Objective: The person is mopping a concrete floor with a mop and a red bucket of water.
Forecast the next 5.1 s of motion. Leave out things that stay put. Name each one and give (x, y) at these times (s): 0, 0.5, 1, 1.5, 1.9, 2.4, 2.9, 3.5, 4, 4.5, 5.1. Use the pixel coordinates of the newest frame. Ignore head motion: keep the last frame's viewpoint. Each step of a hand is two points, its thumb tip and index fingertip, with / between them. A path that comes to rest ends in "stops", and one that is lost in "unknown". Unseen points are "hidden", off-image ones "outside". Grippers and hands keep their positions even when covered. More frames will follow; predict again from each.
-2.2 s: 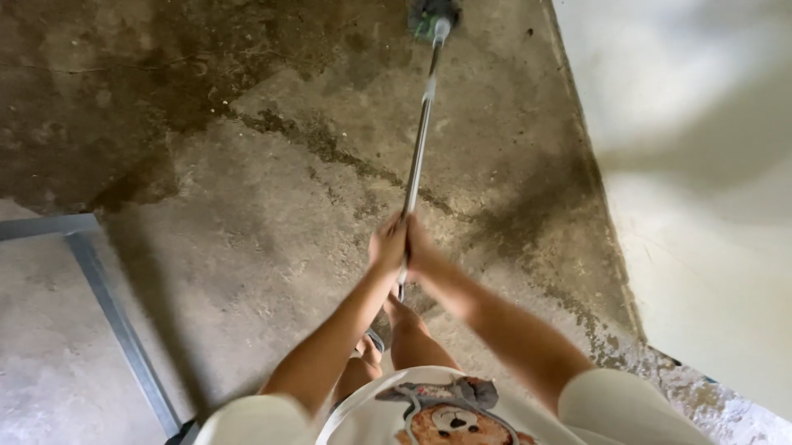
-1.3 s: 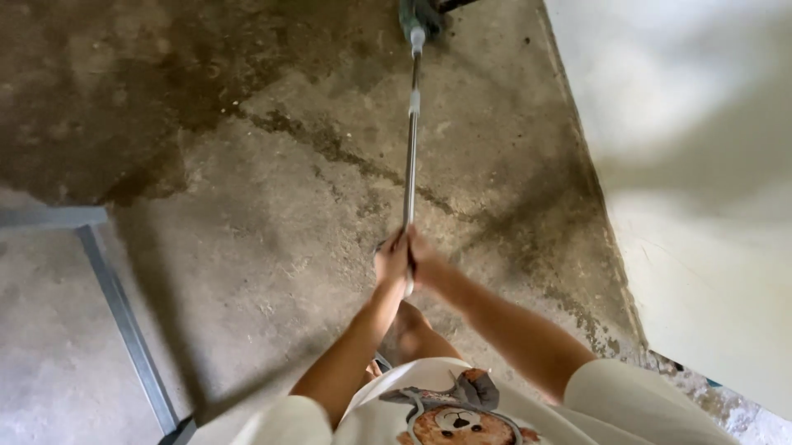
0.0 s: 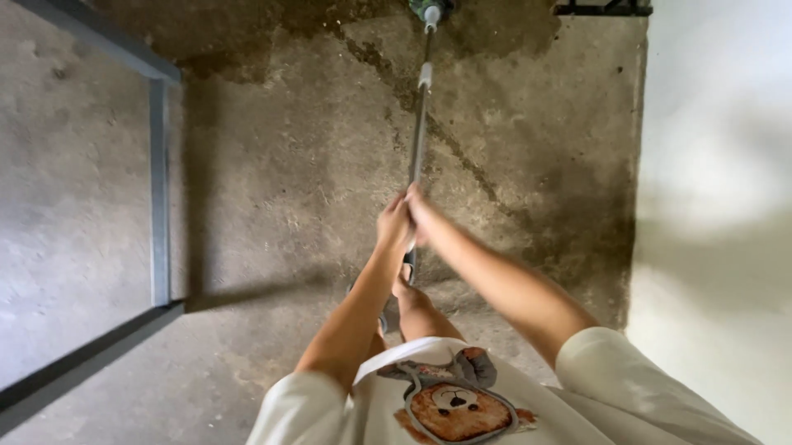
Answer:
mop with steel handle and gray head: (426, 77) (385, 77) (363, 119) (351, 63) (338, 130) (319, 148) (292, 121) (267, 129) (302, 142) (330, 156) (323, 161)
left hand: (404, 198)/(408, 190) (392, 199)/(393, 194) (380, 255)/(381, 249) (391, 218)/(397, 206) (384, 254)/(398, 260) (379, 275)/(389, 276) (345, 234)/(356, 236) (342, 229)/(343, 237) (372, 239)/(373, 246) (393, 255)/(394, 271) (336, 235)/(345, 217)
right hand: (413, 183)/(391, 206) (395, 186)/(380, 208) (382, 235)/(369, 260) (393, 205)/(385, 221) (383, 260)/(373, 276) (385, 269)/(374, 288) (357, 227)/(353, 246) (341, 223)/(335, 239) (367, 235)/(361, 250) (394, 255)/(379, 273) (352, 239)/(340, 255)

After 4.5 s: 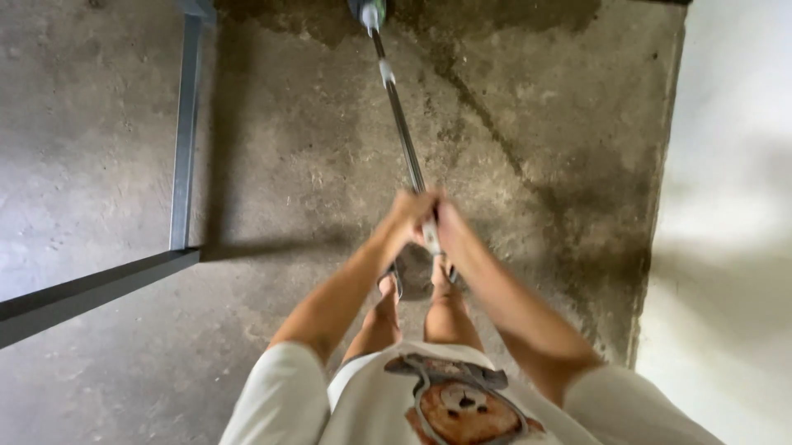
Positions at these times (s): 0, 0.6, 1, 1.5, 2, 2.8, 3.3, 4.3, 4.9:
mop with steel handle and gray head: (386, 73) (390, 61) (369, 7) (345, 24) outside (389, 311) (502, 406) outside outside
left hand: (437, 186)/(435, 203) (389, 149)/(400, 131) (361, 34)/(350, 8) (358, 7)/(339, 7) outside (375, 225)/(370, 237) (439, 410)/(443, 411) outside outside
right hand: (437, 187)/(422, 202) (410, 148)/(398, 161) (362, 23)/(372, 29) (406, 4)/(404, 7) outside/(378, 13) (328, 218)/(328, 221) (383, 401)/(387, 404) outside outside

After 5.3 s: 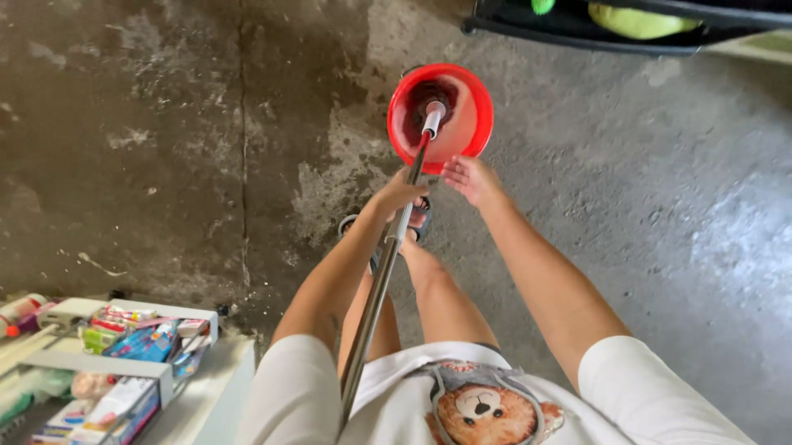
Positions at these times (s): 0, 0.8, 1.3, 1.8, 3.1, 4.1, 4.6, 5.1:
mop with steel handle and gray head: (400, 222) (384, 233) (404, 213) (404, 201) (402, 202) (397, 205) (399, 194) (398, 201)
left hand: (428, 189)/(419, 180) (399, 199)/(400, 203) (415, 215)/(409, 224) (412, 205)/(405, 211) (403, 210)/(403, 212) (405, 208)/(393, 191) (413, 211)/(415, 217) (394, 222)/(386, 207)
right hand: (458, 156)/(454, 159) (436, 129)/(435, 133) (426, 145)/(420, 147) (423, 149)/(422, 155) (432, 155)/(426, 158) (410, 154)/(411, 163) (419, 145)/(418, 154) (412, 158)/(413, 163)

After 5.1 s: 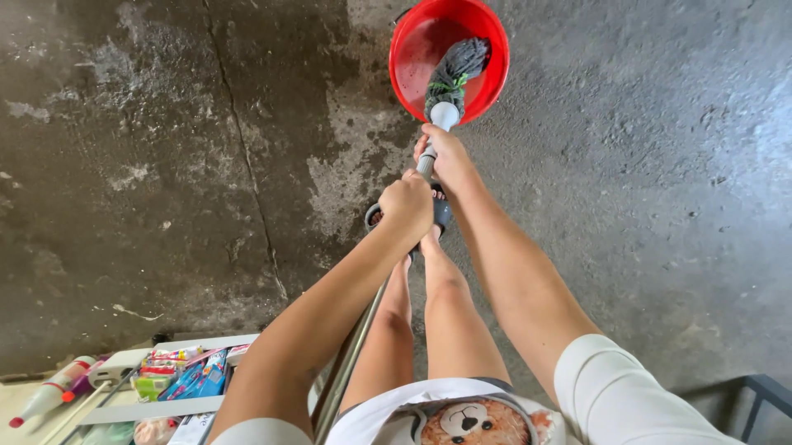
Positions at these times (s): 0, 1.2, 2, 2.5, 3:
mop with steel handle and gray head: (421, 174) (746, 241) outside outside outside
left hand: (422, 197)/(410, 183) (754, 350)/(789, 278) outside outside outside
right hand: (425, 123)/(427, 130) (766, 161)/(765, 177) outside outside outside

